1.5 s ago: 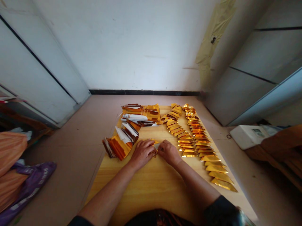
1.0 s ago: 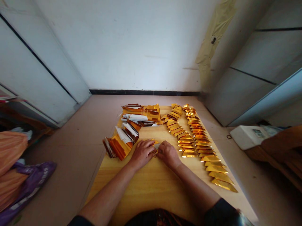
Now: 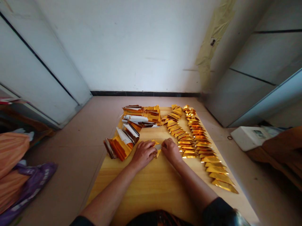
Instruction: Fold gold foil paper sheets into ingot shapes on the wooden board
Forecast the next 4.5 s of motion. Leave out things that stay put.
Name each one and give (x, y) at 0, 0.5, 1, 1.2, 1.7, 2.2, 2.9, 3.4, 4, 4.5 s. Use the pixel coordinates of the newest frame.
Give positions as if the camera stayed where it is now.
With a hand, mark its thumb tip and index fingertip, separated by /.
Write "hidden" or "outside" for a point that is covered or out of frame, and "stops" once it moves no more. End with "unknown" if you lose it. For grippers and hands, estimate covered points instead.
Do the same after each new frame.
left hand: (155, 154)/(157, 153) (156, 155)/(160, 152) (153, 156)/(160, 152) (154, 155)/(160, 150) (151, 152)/(158, 148) (157, 152)/(159, 152) (155, 148)/(158, 147) (155, 148)/(158, 146) (155, 147)/(158, 145) (154, 148)/(158, 143)
right hand: (165, 145)/(162, 147) (160, 156)/(158, 156) (159, 156)/(159, 158) (158, 157)/(158, 158) (160, 155)/(160, 157) (167, 153)/(167, 156) (169, 149)/(169, 152) (168, 148)/(170, 150) stops

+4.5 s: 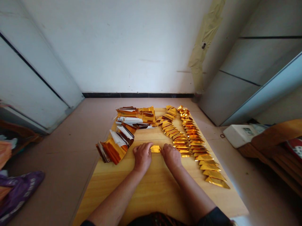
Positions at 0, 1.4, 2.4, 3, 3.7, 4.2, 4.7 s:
left hand: (149, 150)/(153, 145) (144, 156)/(151, 150) (148, 157)/(150, 151) (151, 151)/(151, 153) (150, 150)/(150, 154) (149, 150)/(150, 153) (147, 151)/(149, 151)
right hand: (162, 148)/(165, 150) (153, 150)/(159, 148) (165, 150)/(161, 150) (162, 150)/(160, 151) (155, 151)/(158, 150) (156, 152)/(156, 153) (159, 150)/(158, 151)

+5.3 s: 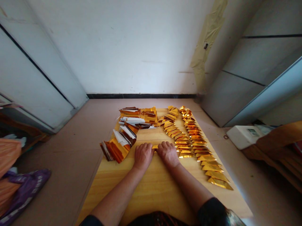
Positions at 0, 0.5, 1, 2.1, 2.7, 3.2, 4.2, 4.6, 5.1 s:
left hand: (152, 149)/(151, 149) (152, 148)/(151, 150) (151, 148)/(151, 149) (152, 151)/(154, 147) (150, 146)/(153, 144) (156, 144)/(160, 143) (151, 149)/(153, 150) (151, 148)/(151, 150) (150, 148)/(150, 150)
right hand: (158, 148)/(160, 150) (160, 148)/(160, 150) (160, 149)/(161, 150) (162, 149)/(162, 150) (160, 147)/(158, 147) (159, 146)/(159, 138) (163, 150)/(161, 152) (162, 148)/(162, 152) (162, 148)/(162, 150)

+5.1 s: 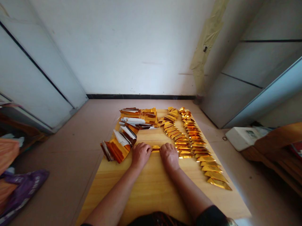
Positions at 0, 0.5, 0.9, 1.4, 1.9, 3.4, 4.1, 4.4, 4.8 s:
left hand: (150, 149)/(150, 150) (150, 148)/(148, 150) (149, 147)/(148, 149) (149, 148)/(148, 149) (150, 150)/(152, 146) stops
right hand: (162, 148)/(162, 150) (163, 148)/(163, 149) (163, 147)/(164, 149) (163, 147)/(163, 149) (162, 148)/(162, 149) (157, 148)/(156, 147) (161, 146)/(159, 142) (161, 146)/(158, 146) (161, 146)/(157, 147)

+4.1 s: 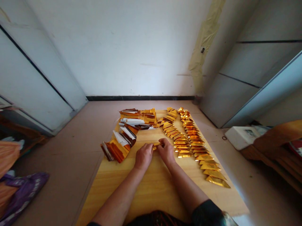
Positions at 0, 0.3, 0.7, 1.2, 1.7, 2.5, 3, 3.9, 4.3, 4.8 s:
right hand: (160, 145)/(158, 142) (160, 146)/(157, 146) (160, 146)/(157, 147) (160, 146)/(157, 147) (160, 147)/(159, 148) (160, 146)/(159, 149) (158, 147)/(158, 148) (153, 148)/(153, 149) (157, 146)/(157, 147) (159, 145)/(158, 145)

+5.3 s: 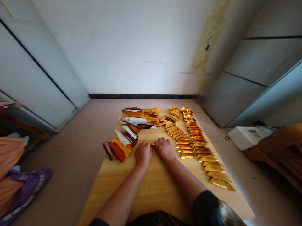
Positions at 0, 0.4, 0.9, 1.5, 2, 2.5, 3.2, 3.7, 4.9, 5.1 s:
gold foil paper sheet: (153, 146) (153, 146) (154, 145) (155, 146) (155, 145) (155, 148) (157, 151) (188, 162) (188, 159) (188, 159)
left hand: (150, 146)/(151, 147) (149, 146)/(150, 147) (151, 146)/(151, 146) (151, 146)/(150, 143) (151, 146)/(151, 144) (149, 150)/(152, 147) (152, 155)/(155, 144) (158, 161)/(159, 149) (157, 162)/(160, 151) (157, 162)/(160, 152)
right hand: (156, 145)/(156, 145) (156, 144)/(157, 145) (157, 144)/(159, 143) (161, 144)/(160, 144) (161, 144)/(160, 144) (161, 146)/(160, 147) (162, 149)/(163, 152) (194, 161)/(192, 165) (194, 157)/(192, 158) (195, 158)/(192, 156)

